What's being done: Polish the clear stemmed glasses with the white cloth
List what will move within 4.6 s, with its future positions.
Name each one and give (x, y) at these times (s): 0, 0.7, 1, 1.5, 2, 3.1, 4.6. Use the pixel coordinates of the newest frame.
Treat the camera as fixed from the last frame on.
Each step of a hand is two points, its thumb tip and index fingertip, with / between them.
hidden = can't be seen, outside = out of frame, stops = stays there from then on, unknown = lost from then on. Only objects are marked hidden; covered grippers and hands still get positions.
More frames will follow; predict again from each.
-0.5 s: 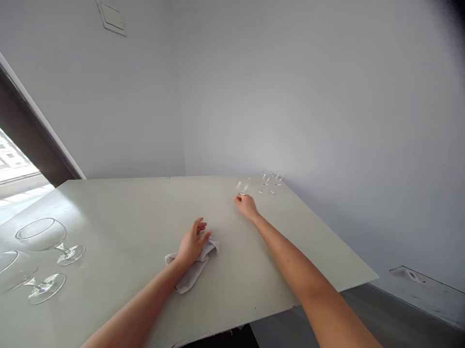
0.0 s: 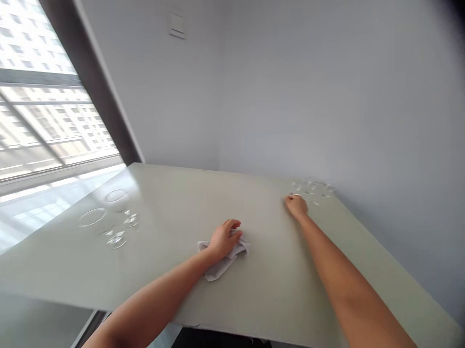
white cloth: (222, 261) (222, 261) (212, 260) (232, 240) hidden (243, 260) (251, 268)
clear stemmed glass: (121, 206) (121, 206) (120, 207) (149, 199) (229, 212) (231, 248) (251, 249)
left hand: (239, 232)/(241, 226) (153, 212)/(132, 213) (144, 209)/(121, 211) (156, 201)/(156, 202) (217, 215)/(221, 204) (227, 255)/(231, 252) (241, 252)/(240, 243)
right hand: (286, 198)/(287, 202) (276, 219)/(275, 217) (218, 250)/(212, 240) (231, 227)/(235, 229) unknown

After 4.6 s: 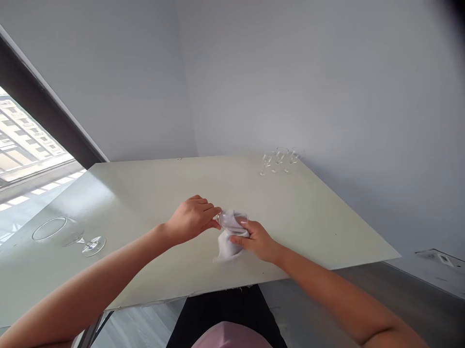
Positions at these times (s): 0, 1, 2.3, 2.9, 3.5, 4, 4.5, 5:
white cloth: (231, 236) (232, 205) (209, 210) (212, 202) (203, 231) (211, 236) stops
clear stemmed glass: (228, 219) (223, 203) (201, 192) (197, 190) (186, 179) (207, 185) (251, 166) (250, 162)
left hand: (220, 224)/(219, 217) (217, 215)/(215, 220) (208, 193)/(206, 192) (203, 188)/(206, 190) (195, 184)/(188, 180) (214, 193)/(204, 181) (215, 197)/(211, 193) (216, 198)/(211, 194)
right hand: (233, 236)/(225, 228) (230, 184)/(228, 193) (214, 214)/(207, 212) (214, 208)/(205, 204) (205, 222)/(202, 215) (208, 202)/(207, 204) (246, 178)/(245, 181) (245, 173)/(246, 176)

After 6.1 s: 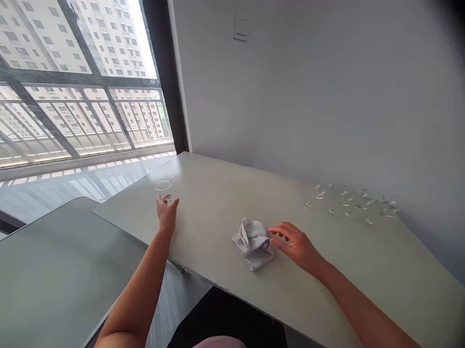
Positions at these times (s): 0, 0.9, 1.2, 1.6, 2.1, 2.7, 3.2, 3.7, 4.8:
white cloth: (254, 243) (275, 222) (276, 225) (269, 233) (270, 241) (271, 249) (272, 249) (272, 245) (273, 241)
clear stemmed glass: (165, 193) (268, 209) (276, 218) (273, 226) (277, 227) (278, 236) (277, 234) (280, 232) (268, 242)
left hand: (178, 199)/(163, 194) (252, 209)/(253, 210) (256, 214)/(261, 213) (261, 223)/(262, 222) (262, 226)/(268, 220) (264, 237)/(269, 230) (262, 233)/(267, 227) (261, 231)/(270, 226) (259, 242)/(250, 248)
right hand: (276, 239)/(270, 232) (295, 216)/(285, 213) (276, 231)/(271, 223) (272, 241)/(268, 232) (279, 244)/(269, 229) (278, 249)/(270, 248) (285, 242)/(278, 246) (283, 241)/(276, 245) (283, 256)/(265, 252)

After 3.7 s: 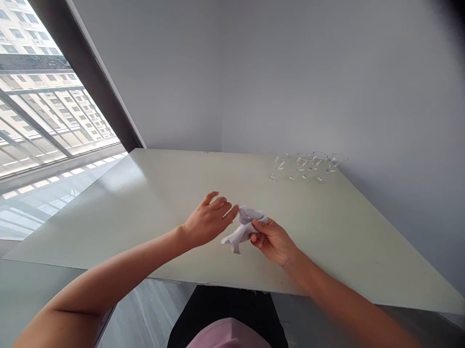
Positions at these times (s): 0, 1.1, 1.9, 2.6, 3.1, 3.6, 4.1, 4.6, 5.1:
white cloth: (244, 227) (246, 222) (237, 206) (241, 181) (236, 214) (239, 203) (247, 191) (242, 200) (240, 201)
clear stemmed glass: (246, 216) (235, 230) (229, 213) (231, 185) (237, 188) (232, 187) (216, 183) (218, 184) (223, 191)
left hand: (230, 218)/(238, 211) (227, 231)/(221, 239) (223, 223)/(218, 230) (232, 196)/(232, 179) (243, 193)/(244, 187) (242, 200)/(239, 188) (224, 183)/(223, 185) (228, 186)/(230, 189) (236, 197)/(236, 193)
right hand: (251, 223)/(246, 227) (254, 236)/(236, 238) (238, 224)/(227, 214) (239, 190)/(232, 185) (245, 196)/(239, 202) (244, 197)/(241, 201) (250, 203)/(240, 199) (243, 199)/(240, 196) (244, 198)/(237, 199)

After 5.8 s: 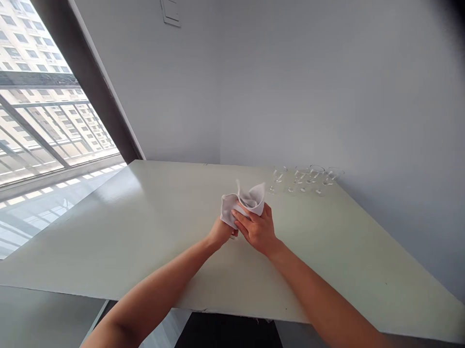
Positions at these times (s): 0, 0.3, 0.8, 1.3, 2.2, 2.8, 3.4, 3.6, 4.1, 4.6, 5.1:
white cloth: (243, 204) (254, 210) (224, 229) (232, 227) (232, 227) (230, 222) (243, 216) (235, 229) (238, 206) (192, 177) (85, 217)
clear stemmed glass: (232, 213) (249, 216) (207, 183) (245, 181) (268, 177) stops
left hand: (240, 219)/(240, 221) (245, 225)/(245, 216) (215, 194)/(207, 185) (230, 205)/(224, 195) (227, 207)/(226, 203) (216, 205)/(214, 200) (198, 198)/(195, 193) (202, 197)/(200, 190) (251, 217)/(250, 202) (203, 180)/(200, 175) (112, 211)/(103, 207)
right hand: (241, 222)/(237, 217) (257, 202)/(252, 206) (233, 224)/(231, 223) (240, 196)/(238, 196) (264, 185)/(264, 184) (227, 237)/(223, 236) (245, 205)/(241, 203) (246, 212)/(243, 208) (271, 222)/(267, 223) (271, 224)/(268, 227) (270, 227)/(267, 228)

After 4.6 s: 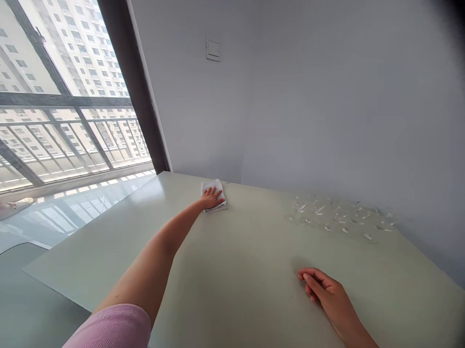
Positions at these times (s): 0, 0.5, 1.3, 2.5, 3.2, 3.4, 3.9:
white cloth: (214, 195) (114, 223) (233, 343) (335, 293) outside outside (262, 261)
left hand: (224, 200)/(221, 193) (137, 220)/(130, 214) outside/(251, 308) (239, 302)/(236, 277) (244, 306)/(249, 296) (245, 309)/(251, 300) (255, 285)/(261, 276)
right hand: (305, 274)/(299, 274) (305, 279)/(299, 276) (257, 336)/(242, 326) (314, 286)/(311, 260) outside outside/(374, 326) (249, 266)/(245, 243)

